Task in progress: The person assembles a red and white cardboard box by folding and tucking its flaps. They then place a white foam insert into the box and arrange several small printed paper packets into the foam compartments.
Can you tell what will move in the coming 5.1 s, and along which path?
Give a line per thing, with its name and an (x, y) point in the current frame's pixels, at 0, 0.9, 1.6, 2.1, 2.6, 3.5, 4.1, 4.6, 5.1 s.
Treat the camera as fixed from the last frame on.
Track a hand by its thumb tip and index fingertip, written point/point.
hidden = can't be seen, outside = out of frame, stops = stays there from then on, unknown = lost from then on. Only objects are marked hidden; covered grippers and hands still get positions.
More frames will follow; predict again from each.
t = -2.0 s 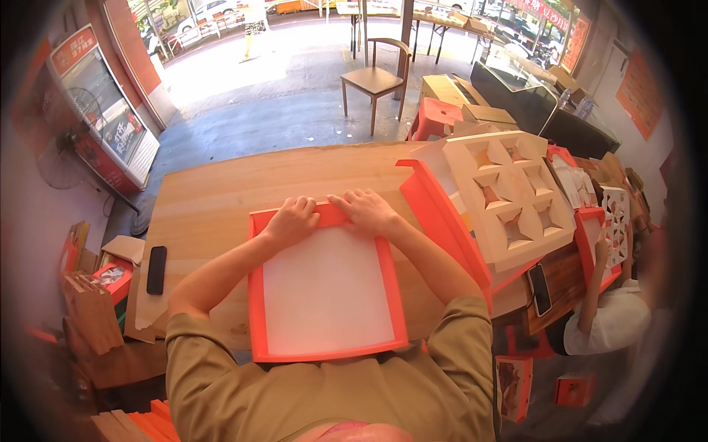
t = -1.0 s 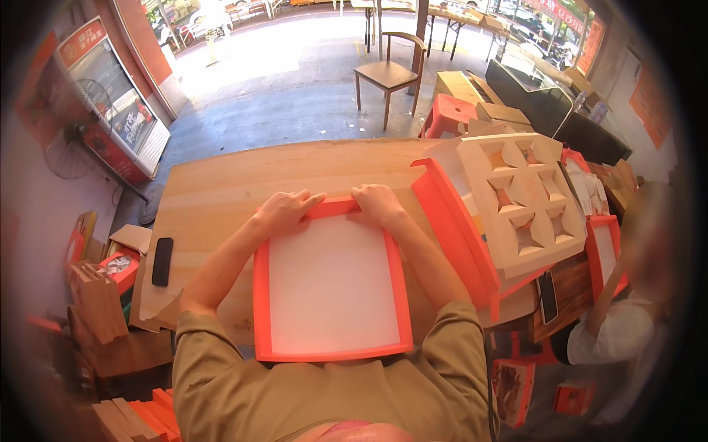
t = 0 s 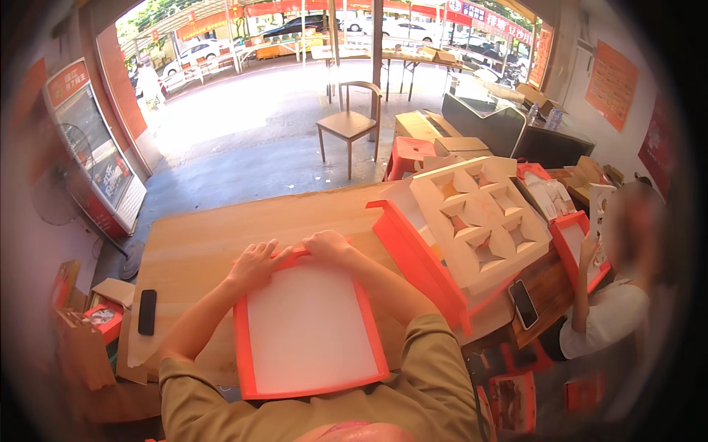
red and white cardboard box tray: (309, 326) (280, 281) (262, 236) (257, 238) (259, 245) (275, 238) (290, 306) (294, 321) (296, 319)
left hand: (269, 265)/(288, 247) (303, 215)/(304, 216) (302, 192)/(305, 190) (302, 190)/(299, 183) (320, 187)/(310, 189) (328, 188)/(333, 185) (300, 234)/(299, 220) (316, 250)/(311, 239) (315, 252)/(307, 237)
right hand: (302, 261)/(314, 253) (325, 238)/(329, 234) (321, 231)/(321, 204) (322, 238)/(321, 207) (312, 243)/(317, 208) (327, 230)/(347, 183) (325, 249)/(320, 232) (329, 262)/(327, 243) (329, 271)/(327, 234)

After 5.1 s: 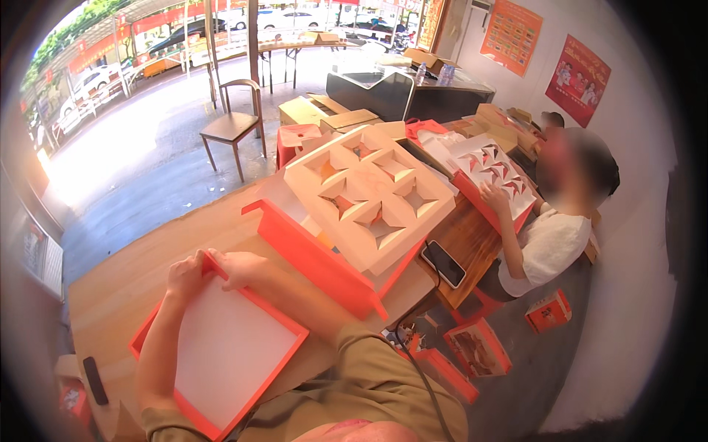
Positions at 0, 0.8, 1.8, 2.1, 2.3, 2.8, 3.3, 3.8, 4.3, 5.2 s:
red and white cardboard box tray: (219, 345) (232, 335) (240, 337) (214, 318) (193, 297) (198, 286) (194, 286) (176, 293) stops
cream six-compartment insert: (371, 193) (371, 193) (371, 193) (371, 193) (371, 193) (371, 193) (371, 193) (368, 193) (349, 181) (152, 260)
left hand: (212, 272)/(199, 259) (178, 286)/(174, 266) (174, 294)/(179, 283) (145, 302)/(147, 286) (140, 318)/(129, 295) (154, 323)/(130, 298) (188, 354)/(169, 318) (193, 353)/(182, 328) (190, 338)/(180, 296) (121, 271)/(110, 255)
right hand: (227, 289)/(215, 251) (237, 260)/(226, 249) (251, 254)/(241, 242) (240, 239)/(241, 211) (243, 241)/(246, 211) (242, 243)/(252, 212) (268, 218)/(284, 185) (314, 215)/(322, 179) (306, 187)/(299, 161) (201, 286)/(183, 259)

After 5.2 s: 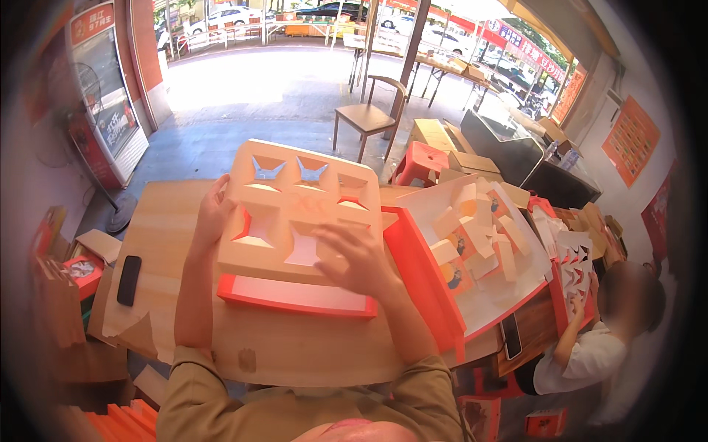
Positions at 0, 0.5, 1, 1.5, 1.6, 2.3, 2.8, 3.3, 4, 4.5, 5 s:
cream six-compartment insert: (304, 212) (304, 211) (299, 239) (305, 255) (304, 256) (297, 258) (292, 260) (294, 258) (300, 253) stops
left hand: (234, 197)/(226, 177) (248, 201)/(249, 190) (221, 223)/(231, 221) (239, 233)/(243, 227) (239, 230)/(247, 225) (237, 242)/(237, 230) (224, 270)/(222, 246) (233, 316)/(222, 273) (236, 303)/(224, 274) (236, 296)/(232, 285) (264, 305)/(261, 301)
right hand: (326, 256)/(324, 224) (355, 225)/(370, 204) (362, 237)/(377, 221) (363, 246)/(383, 253) (363, 248)/(385, 255) (363, 256)/(372, 244) (356, 258)/(364, 238) (366, 284)/(376, 251) (366, 306)/(382, 275) (364, 308)/(368, 287) (349, 319)/(355, 305)

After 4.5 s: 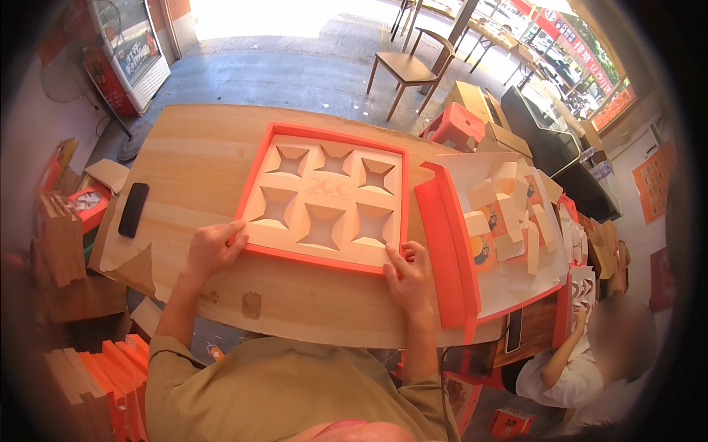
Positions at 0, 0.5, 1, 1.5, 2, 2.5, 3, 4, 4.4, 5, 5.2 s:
small printed orange paper box: (479, 244) (479, 244) (479, 244) (479, 244) (479, 244) (479, 244) (479, 244) (497, 247) (477, 263) (359, 194) (365, 170)
left hand: (245, 236)/(243, 224) (275, 249)/(273, 244) (361, 238)/(381, 198) (376, 237)/(397, 194) (377, 215)/(391, 177) (324, 247)/(343, 201) (281, 220)/(275, 181) (491, 269)/(509, 217) (467, 267)/(471, 190) (320, 220)/(320, 156) (340, 195)/(344, 142)
right hand: (382, 266)/(390, 245) (364, 276)/(373, 261) (368, 275)/(375, 265) (364, 297)/(371, 268) (361, 295)/(370, 266) (363, 296)/(374, 267) (359, 294)/(372, 263) (363, 298)/(376, 268) (360, 295)/(392, 260) (349, 234)/(391, 151) (376, 183)/(366, 150)

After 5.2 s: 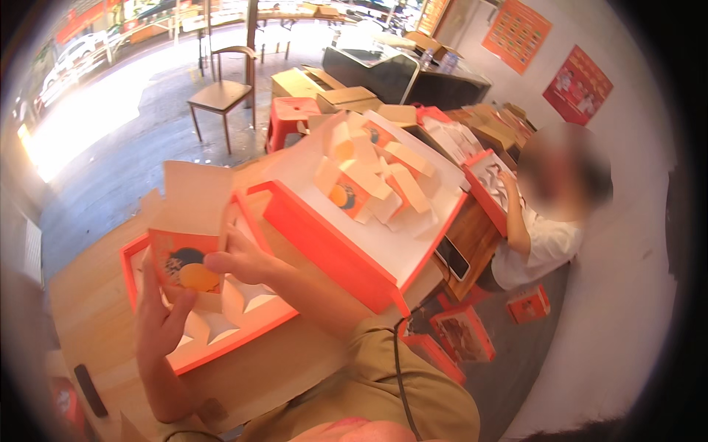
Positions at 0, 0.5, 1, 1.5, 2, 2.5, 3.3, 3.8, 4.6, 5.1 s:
small printed orange paper box: (188, 254) (207, 248) (197, 253) (203, 261) (203, 266) (209, 280) (214, 267) (229, 269) (208, 263) (208, 267)
left hand: (186, 290)/(161, 240) (194, 267)/(175, 228) (185, 264)/(158, 224) (193, 284)/(159, 227) (198, 289)/(167, 257) (195, 288)/(180, 267) (186, 268)/(180, 249) (212, 295)/(211, 256) (200, 277)/(169, 226) (202, 279)/(183, 235)
right hand: (201, 262)/(182, 232) (209, 243)/(207, 213) (213, 243)/(208, 204) (229, 259)/(204, 217) (227, 264)/(217, 200) (221, 275)/(207, 236) (216, 251)/(207, 222) (221, 227)/(203, 233) (220, 256)/(205, 213) (221, 265)/(208, 206)

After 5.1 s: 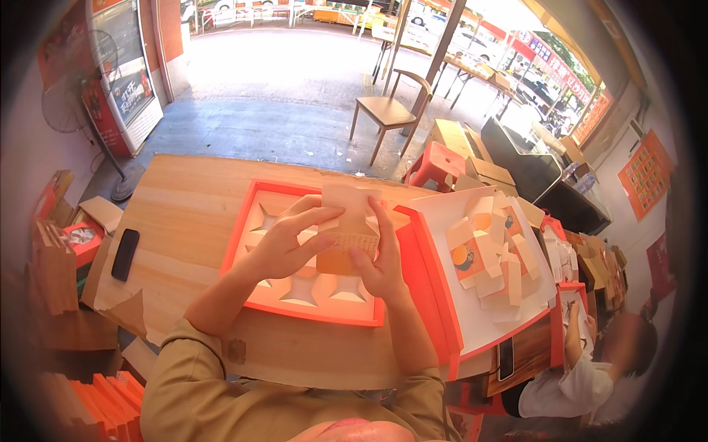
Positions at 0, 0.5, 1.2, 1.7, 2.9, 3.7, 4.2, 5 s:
small printed orange paper box: (346, 243) (340, 249) (345, 251) (352, 252) (354, 234) (350, 227) (360, 224) (326, 247)
left hand: (334, 249)/(342, 206) (316, 226)/(320, 208) (331, 244)/(335, 238) (332, 259)/(347, 240) (328, 265)/(348, 207) (321, 255)/(333, 200) (291, 212)/(301, 172) (315, 264)/(342, 219)
right hand: (352, 249)/(371, 199) (344, 252)/(358, 215) (345, 253)/(363, 206) (353, 247)/(359, 219) (346, 264)/(377, 196) (371, 221)/(363, 198) (382, 217)/(380, 205) (354, 226)/(350, 218)

